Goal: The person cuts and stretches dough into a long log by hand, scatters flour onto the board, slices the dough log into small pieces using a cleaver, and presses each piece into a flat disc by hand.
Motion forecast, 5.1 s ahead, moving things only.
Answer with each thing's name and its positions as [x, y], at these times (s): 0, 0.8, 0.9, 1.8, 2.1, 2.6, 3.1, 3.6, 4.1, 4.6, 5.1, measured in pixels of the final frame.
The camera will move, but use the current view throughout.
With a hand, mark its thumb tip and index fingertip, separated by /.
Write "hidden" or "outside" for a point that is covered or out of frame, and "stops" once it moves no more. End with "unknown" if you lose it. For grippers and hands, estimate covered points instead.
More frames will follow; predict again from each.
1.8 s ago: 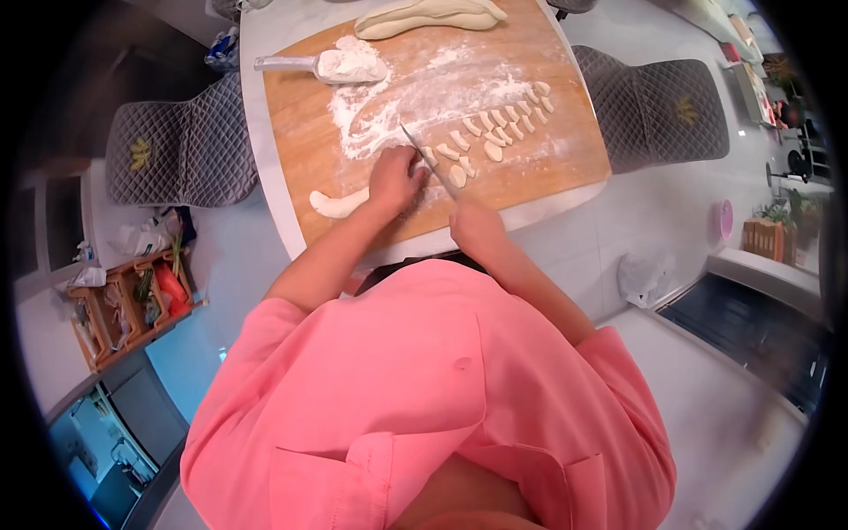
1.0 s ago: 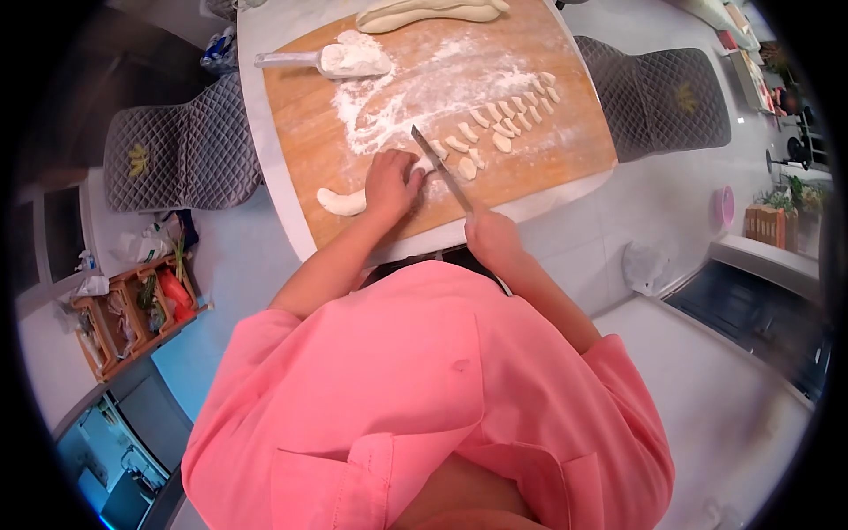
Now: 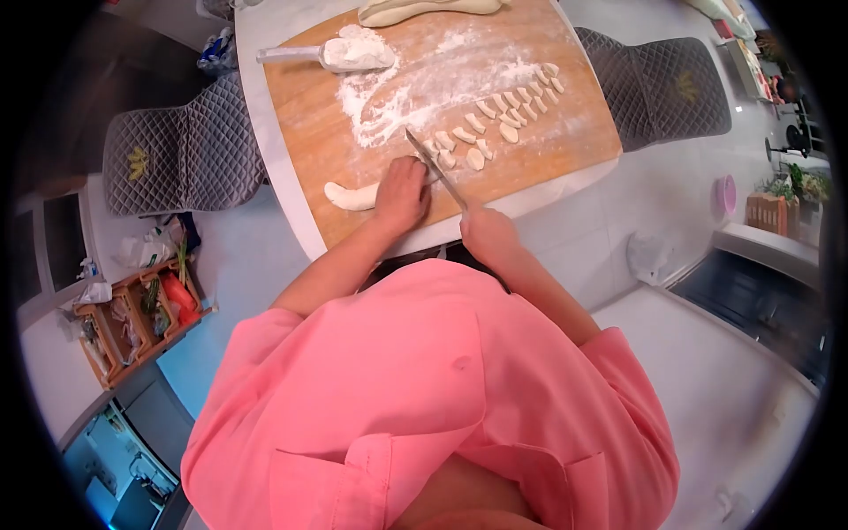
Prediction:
steel cleaver: [439, 172] [421, 164] [420, 174] [408, 172] [406, 173] [408, 183] [387, 176] [391, 193] [379, 187] [375, 186] [372, 183]
thin dough log: [376, 193] [369, 197] [369, 198] [358, 191] [361, 202] [354, 192] [352, 197] [353, 206] [338, 195] [342, 208] [347, 207]
left hand: [421, 186]/[420, 170] [412, 187]/[408, 171] [411, 189]/[407, 174] [396, 177]/[385, 167] [400, 195]/[393, 180] [387, 186]/[379, 175] [384, 190]/[373, 177] [386, 210]/[384, 196] [368, 188]/[355, 182] [369, 220]/[365, 203] [369, 215]/[370, 203]
right hand: [469, 219]/[474, 211] [456, 213]/[460, 208] [455, 221]/[460, 214] [440, 213]/[445, 207] [440, 221]/[445, 212] [443, 229]/[447, 223] [421, 215]/[426, 210] [425, 238]/[432, 231] [413, 230]/[419, 224] [408, 224]/[414, 213] [406, 219]/[411, 207]

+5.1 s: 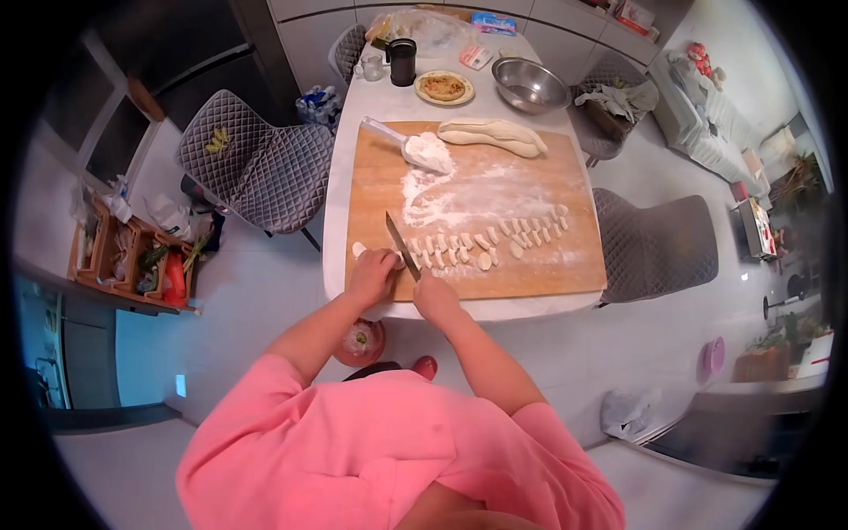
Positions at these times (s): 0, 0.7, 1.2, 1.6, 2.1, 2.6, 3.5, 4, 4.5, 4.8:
steel cleaver: [404, 248] [403, 250] [402, 250] [398, 250] [397, 255] [395, 244] [379, 255] [375, 250] [372, 250] [367, 263]
thin dough log: [378, 257] [372, 257] [376, 257] [372, 258] [373, 258] [372, 247] [363, 262] [356, 252] [354, 263] [352, 269]
left hand: [391, 272]/[397, 262] [383, 272]/[386, 262] [382, 273]/[389, 259] [384, 269]/[390, 257] [385, 272]/[392, 260] [380, 253]/[379, 246] [374, 273]/[375, 258] [365, 253]/[360, 246] [355, 269]/[361, 253] [357, 276]/[361, 262]
right hand: [418, 284]/[424, 279] [416, 285]/[426, 280] [411, 288]/[420, 284] [411, 287]/[418, 285] [407, 291]/[414, 294] [403, 281]/[410, 286] [391, 290]/[397, 292] [385, 289]/[393, 294] [381, 285]/[390, 289] [378, 295]/[388, 298]

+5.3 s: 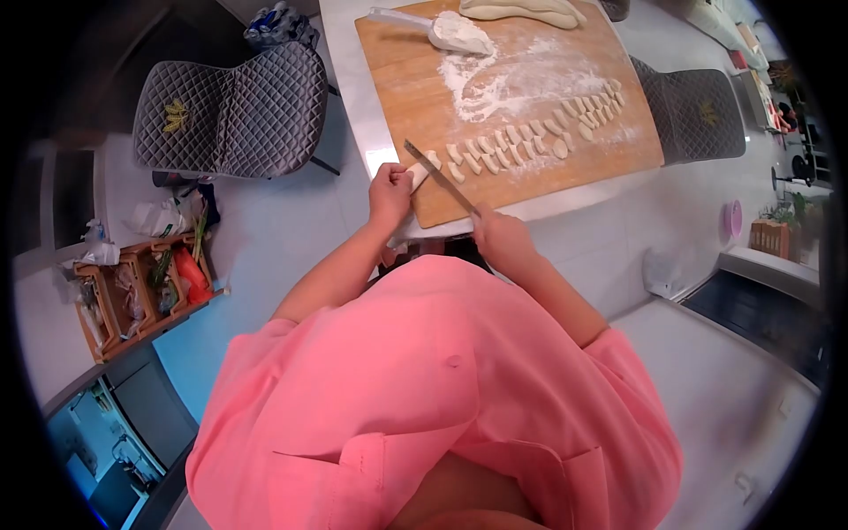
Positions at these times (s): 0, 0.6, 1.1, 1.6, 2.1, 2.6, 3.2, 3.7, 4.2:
steel cleaver: [443, 179] [565, 130] [573, 46] [555, 55] [541, 57] [549, 65] [542, 63] [532, 67] [539, 71]
thin dough log: [413, 178] [457, 114] [537, 64] [544, 61] [547, 64] [546, 74] [537, 73] [540, 79] [543, 84]
left hand: [411, 175]/[407, 170] [452, 109]/[456, 108] [539, 69]/[529, 55] [550, 64]/[537, 55] [555, 69]/[545, 59] [556, 82]/[555, 71] [541, 75]/[531, 72] [545, 86]/[535, 77] [547, 90]/[549, 83]
right hand: [475, 219]/[481, 218] [580, 175]/[585, 171] [607, 71]/[604, 74] [596, 75]/[596, 75] [583, 73]/[583, 74] [592, 82]/[594, 81] [590, 78]/[591, 76] [578, 79]/[576, 77] [585, 85]/[586, 85]

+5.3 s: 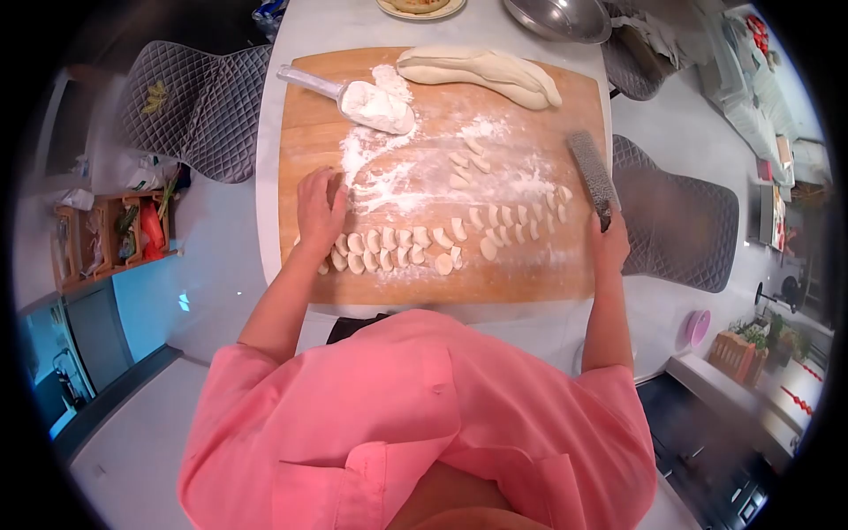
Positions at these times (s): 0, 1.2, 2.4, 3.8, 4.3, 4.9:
left hand: [342, 191]/[333, 173] [331, 86]/[341, 87] [257, 192]/[263, 184] [322, 277]/[285, 238] [328, 278]/[286, 237] [328, 284]/[289, 239]
right hand: [594, 216]/[610, 203] [370, 115]/[394, 95] [500, 220]/[497, 202] [368, 119]/[383, 93] [323, 213]/[325, 199] [391, 245]/[400, 233]

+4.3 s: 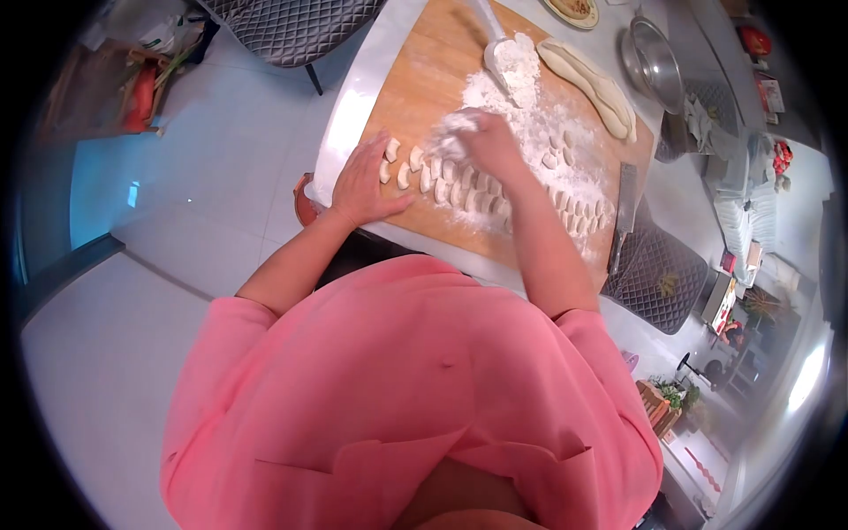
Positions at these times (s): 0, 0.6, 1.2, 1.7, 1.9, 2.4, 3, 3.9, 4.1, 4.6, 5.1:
steel cleaver: [625, 208] [625, 208] [625, 208] [625, 208] [625, 208] [625, 208] [625, 208] [625, 208] [625, 208] [634, 170] [636, 170]
left hand: [411, 195]/[384, 134] [411, 201]/[388, 137] [410, 216]/[385, 153] [496, 214]/[508, 152] [539, 214]/[558, 151] [538, 169]/[540, 132] [540, 177]/[526, 123] [520, 158]/[530, 115] [508, 163]/[505, 121] [526, 183]/[528, 146] [499, 192]/[506, 173]
right hand: [453, 128]/[453, 117] [501, 188]/[509, 181] [566, 225]/[587, 228] [567, 201]/[592, 190] [540, 170]/[556, 151] [524, 172]/[542, 142] [570, 180]/[586, 165] [568, 171]/[573, 143] [608, 221]/[621, 205] [619, 218]/[629, 210] [580, 211]/[589, 197]

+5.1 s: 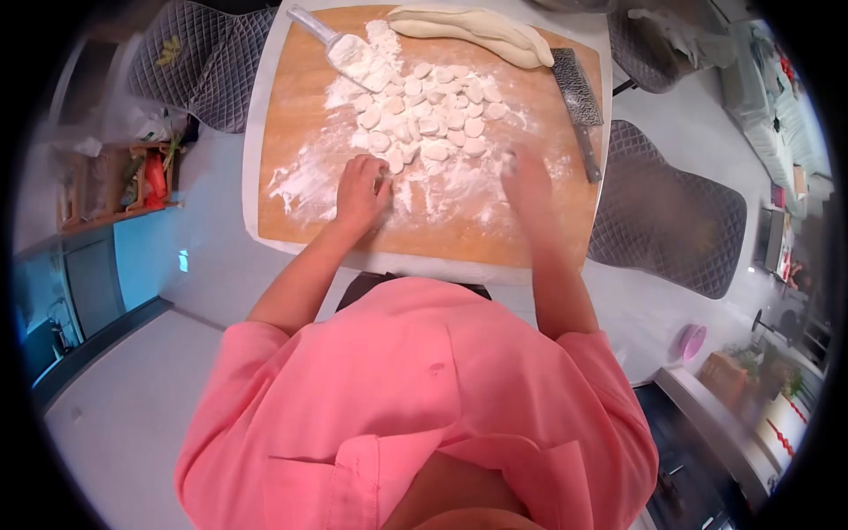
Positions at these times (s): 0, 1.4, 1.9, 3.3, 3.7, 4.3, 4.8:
small dough piece: [509, 162] [519, 201] [519, 190] [462, 212] stops
small dough piece: [379, 179] [316, 195] [329, 178] [385, 201] stops
left hand: [386, 183]/[381, 162] [338, 201]/[323, 174] [365, 166]/[334, 134] [370, 150]/[344, 126] [360, 155]/[362, 140] [364, 151]/[343, 126] [373, 138]/[350, 112]
right hand: [504, 171]/[510, 151] [513, 207]/[530, 188] [499, 174]/[534, 152] [477, 168]/[504, 137] [490, 171]/[500, 150] [505, 170]/[525, 146] [486, 152]/[516, 128]

